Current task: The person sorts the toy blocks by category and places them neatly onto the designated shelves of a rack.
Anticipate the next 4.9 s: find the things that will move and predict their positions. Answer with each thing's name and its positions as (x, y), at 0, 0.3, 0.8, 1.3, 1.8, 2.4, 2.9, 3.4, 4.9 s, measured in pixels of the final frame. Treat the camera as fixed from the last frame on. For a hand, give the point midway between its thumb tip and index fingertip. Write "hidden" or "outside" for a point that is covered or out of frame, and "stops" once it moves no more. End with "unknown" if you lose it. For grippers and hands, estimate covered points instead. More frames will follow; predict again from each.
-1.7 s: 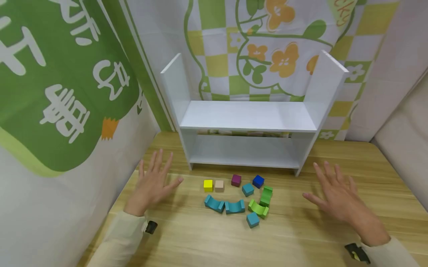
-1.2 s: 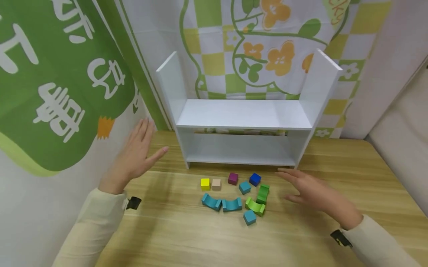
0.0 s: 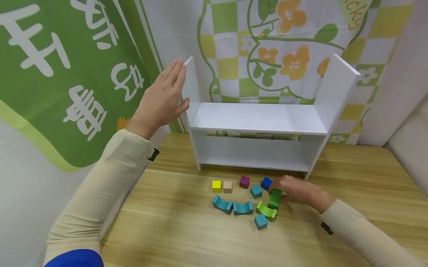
dark green arch block: (275, 198) (275, 198) (279, 196) (276, 183) (265, 157) (234, 130) (213, 120) stops
right hand: (267, 194) (270, 194) (277, 194) (275, 182) (264, 158) (234, 133) (214, 124) (210, 124) (255, 177)

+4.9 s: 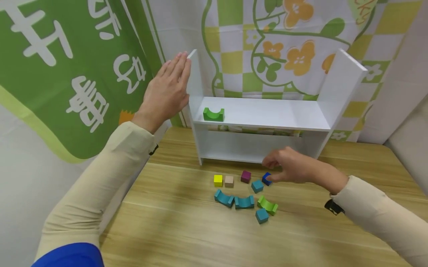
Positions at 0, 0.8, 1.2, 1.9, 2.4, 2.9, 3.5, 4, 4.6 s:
lime green arch block: (267, 206) (267, 205) (267, 205) (268, 197) (267, 174) (260, 142) (247, 118) (242, 117) (243, 117)
right hand: (258, 172) (263, 208) (263, 207) (263, 196) (263, 175) (257, 144) (245, 121) (240, 118) (241, 114)

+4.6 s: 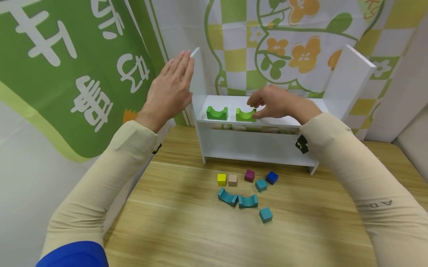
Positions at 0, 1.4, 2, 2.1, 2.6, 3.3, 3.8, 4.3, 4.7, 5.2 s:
teal arch block: (248, 202) (248, 202) (248, 202) (248, 202) (248, 202) (253, 197) (266, 174) (277, 139) (280, 121) (279, 116)
right hand: (244, 112) (254, 174) (249, 194) (248, 196) (245, 201) (252, 193) (265, 173) (277, 139) (277, 122) (276, 116)

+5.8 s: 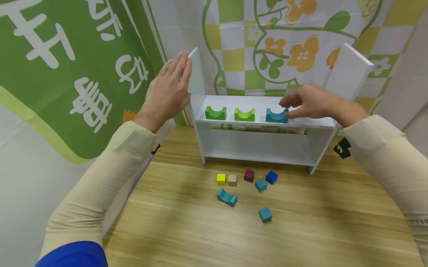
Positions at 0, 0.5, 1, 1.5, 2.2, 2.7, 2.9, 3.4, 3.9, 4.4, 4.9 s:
teal arch block: (227, 197) (227, 197) (227, 197) (227, 197) (227, 198) (227, 197) (229, 198) (243, 193) (267, 175) (291, 153) (308, 126)
right hand: (273, 113) (266, 118) (249, 151) (235, 184) (229, 202) (226, 198) (228, 196) (243, 189) (267, 173) (290, 152) (307, 126)

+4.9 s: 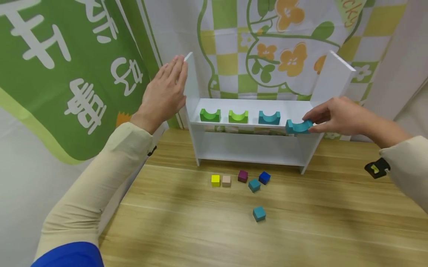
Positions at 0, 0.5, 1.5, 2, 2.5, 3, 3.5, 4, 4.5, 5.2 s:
teal cube: (259, 214) (259, 214) (259, 214) (259, 214) (259, 214) (259, 214) (259, 214) (257, 213) (247, 201) (222, 173)
right hand: (297, 127) (297, 118) (296, 117) (284, 120) (269, 157) (260, 192) (255, 208) (251, 210) (240, 199) (216, 173)

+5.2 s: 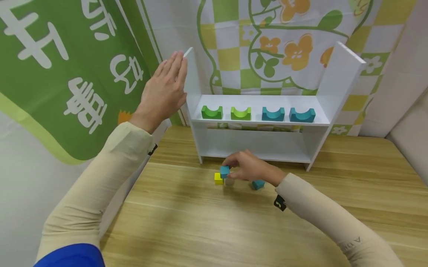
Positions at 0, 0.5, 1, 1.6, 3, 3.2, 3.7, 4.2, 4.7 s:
teal cube: (225, 171) (215, 153) (210, 149) stops
plain wooden cube: (229, 181) (229, 181) (229, 181) (229, 181) (228, 179) (228, 177) (226, 162) (224, 151) (223, 150)
right hand: (219, 171) (210, 153) (205, 150) (205, 149) (222, 179) (222, 177) (220, 161) (217, 153) (221, 152)

